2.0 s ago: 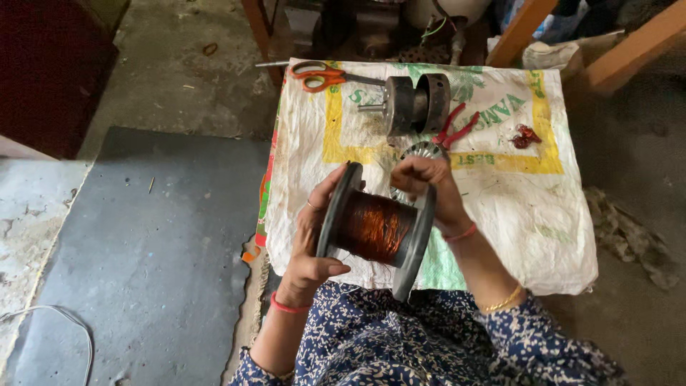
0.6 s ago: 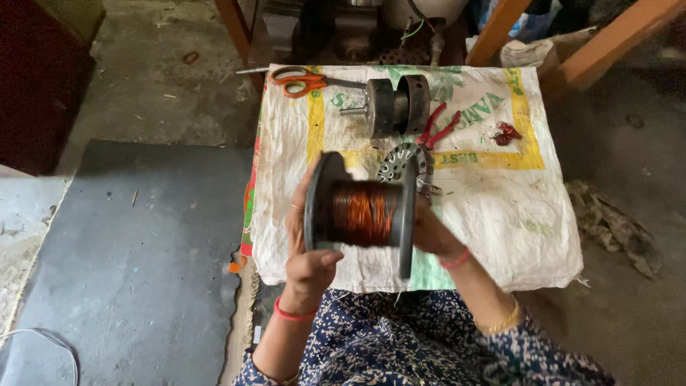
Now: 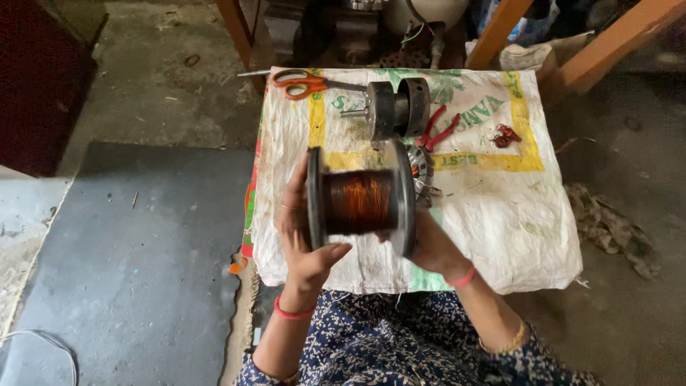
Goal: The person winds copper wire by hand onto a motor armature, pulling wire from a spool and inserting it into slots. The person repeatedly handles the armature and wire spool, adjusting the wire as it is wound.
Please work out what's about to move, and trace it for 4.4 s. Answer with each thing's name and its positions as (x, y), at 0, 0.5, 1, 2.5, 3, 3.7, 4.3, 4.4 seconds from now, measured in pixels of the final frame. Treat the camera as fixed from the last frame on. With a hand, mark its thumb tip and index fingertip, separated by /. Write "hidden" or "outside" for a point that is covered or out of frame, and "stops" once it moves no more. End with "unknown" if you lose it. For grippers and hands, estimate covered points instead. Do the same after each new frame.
black spool of copper wire: (359, 202) (376, 249) (388, 276) (335, 270) (305, 199) (316, 166) stops
thin copper wire strand: hidden hidden hidden (395, 229) (426, 186) (449, 168) (426, 179) (429, 178)
left hand: (347, 244)/(308, 156) (329, 286)/(355, 181) (329, 308)/(367, 200) (320, 297)/(368, 236) (313, 241)/(333, 167) (384, 243)/(382, 205) (426, 208)/(394, 161) (426, 208)/(395, 164)
right hand: (378, 232)/(374, 232) (405, 245)/(394, 231) (426, 210)/(425, 216) (398, 233)/(401, 231) (423, 207)/(427, 204) (456, 166)/(456, 163) (434, 176)/(433, 174) (436, 175)/(435, 176)

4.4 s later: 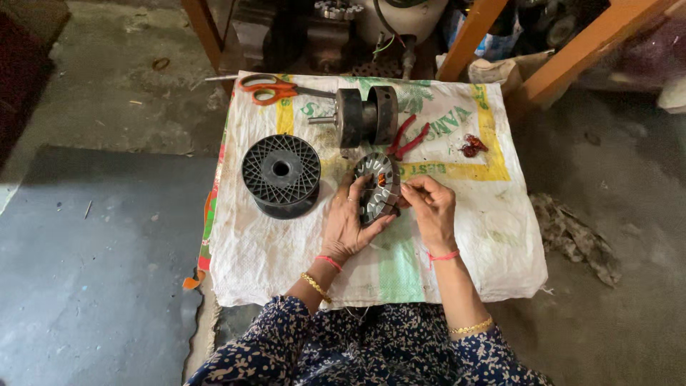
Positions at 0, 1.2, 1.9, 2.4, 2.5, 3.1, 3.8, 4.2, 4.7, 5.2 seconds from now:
thin copper wire strand: (397, 189) (418, 175) (404, 179) (396, 178) (394, 160) (424, 161) (373, 181) (406, 164) (409, 171) (411, 171)
right hand: (403, 186)/(403, 187) (423, 169)/(428, 169) (410, 177)/(411, 178) (413, 179)/(410, 179) (416, 170)/(416, 175) (431, 162)/(425, 148) (382, 177)/(384, 174) (418, 159)/(421, 165) (421, 166)/(422, 164) (419, 176)/(411, 160)

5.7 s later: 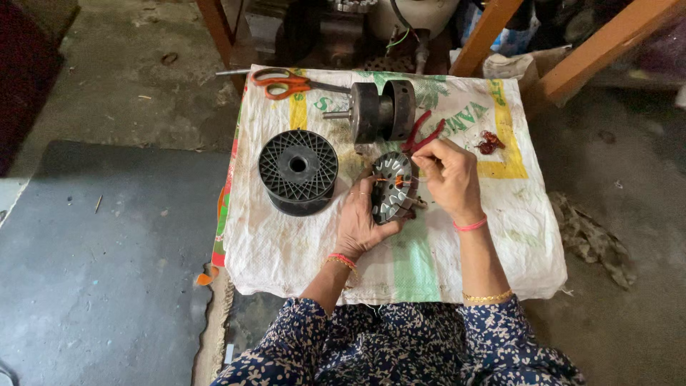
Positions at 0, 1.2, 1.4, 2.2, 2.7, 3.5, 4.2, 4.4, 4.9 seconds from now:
thin copper wire strand: (408, 160) (412, 179) (392, 186) (420, 159) (414, 176) (395, 186) (429, 150) (420, 172) (429, 154)
right hand: (419, 158)/(421, 157) (413, 182)/(413, 151) (401, 198)/(397, 167) (428, 155)/(433, 157) (425, 167)/(432, 175) (403, 190)/(394, 167) (432, 148)/(435, 149) (429, 174)/(432, 174) (429, 152)/(427, 124)

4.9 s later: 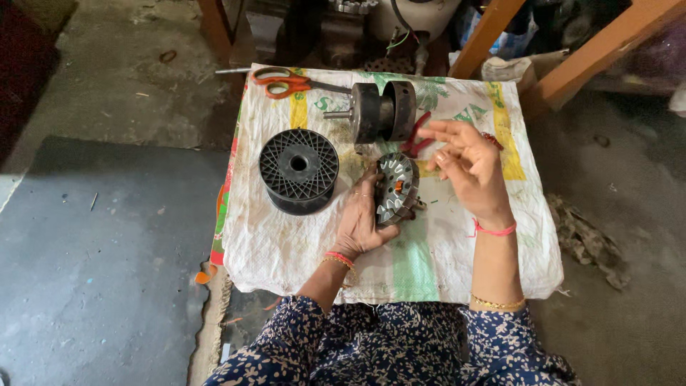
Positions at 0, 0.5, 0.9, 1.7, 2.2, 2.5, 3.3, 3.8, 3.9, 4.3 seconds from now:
thin copper wire strand: (432, 157) (387, 177) (416, 166) (412, 180) (393, 177) (431, 163) (421, 178) (391, 193) (387, 189) (411, 164)
right hand: (432, 154)/(430, 127) (393, 173)/(397, 171) (423, 167)/(426, 170) (413, 186)/(414, 156) (399, 172)/(405, 173) (435, 166)/(440, 173) (428, 177)/(424, 147) (395, 203)/(397, 184) (392, 199)/(394, 177) (413, 165)/(417, 165)

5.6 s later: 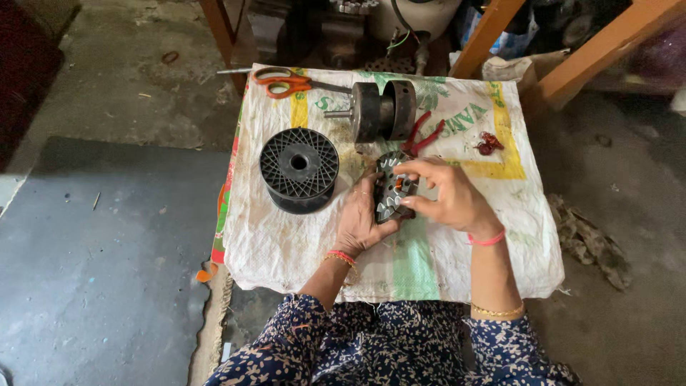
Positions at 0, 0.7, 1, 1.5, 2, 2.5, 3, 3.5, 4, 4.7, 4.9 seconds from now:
thin copper wire strand: (399, 190) (432, 158) (408, 172) (421, 177) (391, 180) (430, 163) (416, 184) (408, 187) (405, 163) (414, 176) (428, 190)
right hand: (405, 198)/(399, 165) (437, 160)/(440, 164) (414, 174)/(416, 178) (434, 175)/(425, 146) (395, 180)/(397, 171) (434, 166)/(437, 170) (418, 183)/(425, 188) (409, 191)/(410, 150) (411, 165)/(413, 163) (422, 172)/(430, 182) (432, 186)/(440, 196)

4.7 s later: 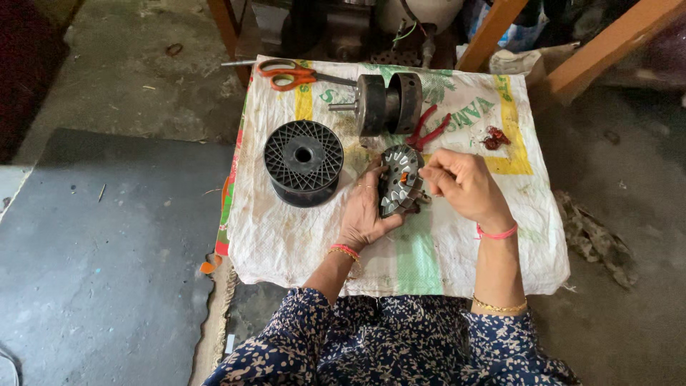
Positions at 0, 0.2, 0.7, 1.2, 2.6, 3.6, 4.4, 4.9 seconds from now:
round slotted motor armature: (401, 181) (400, 181) (399, 182) (397, 183) (398, 179) (450, 182) stops
thin copper wire strand: (417, 172) (431, 186) (405, 168) (393, 177) (443, 147) (417, 169) (359, 135) (416, 175)
left hand: (402, 216)/(382, 169) (402, 215)/(383, 166) (401, 215)/(381, 168) (404, 214)/(382, 167) (411, 218)/(381, 168) (418, 166)/(409, 167) (369, 132)/(369, 145) (411, 179)/(409, 175)
right hand: (425, 168)/(432, 178) (434, 182)/(443, 192) (415, 164)/(412, 126) (396, 177)/(401, 170) (456, 140)/(456, 132) (419, 171)/(426, 174) (424, 168)/(429, 171) (426, 169)/(431, 172)

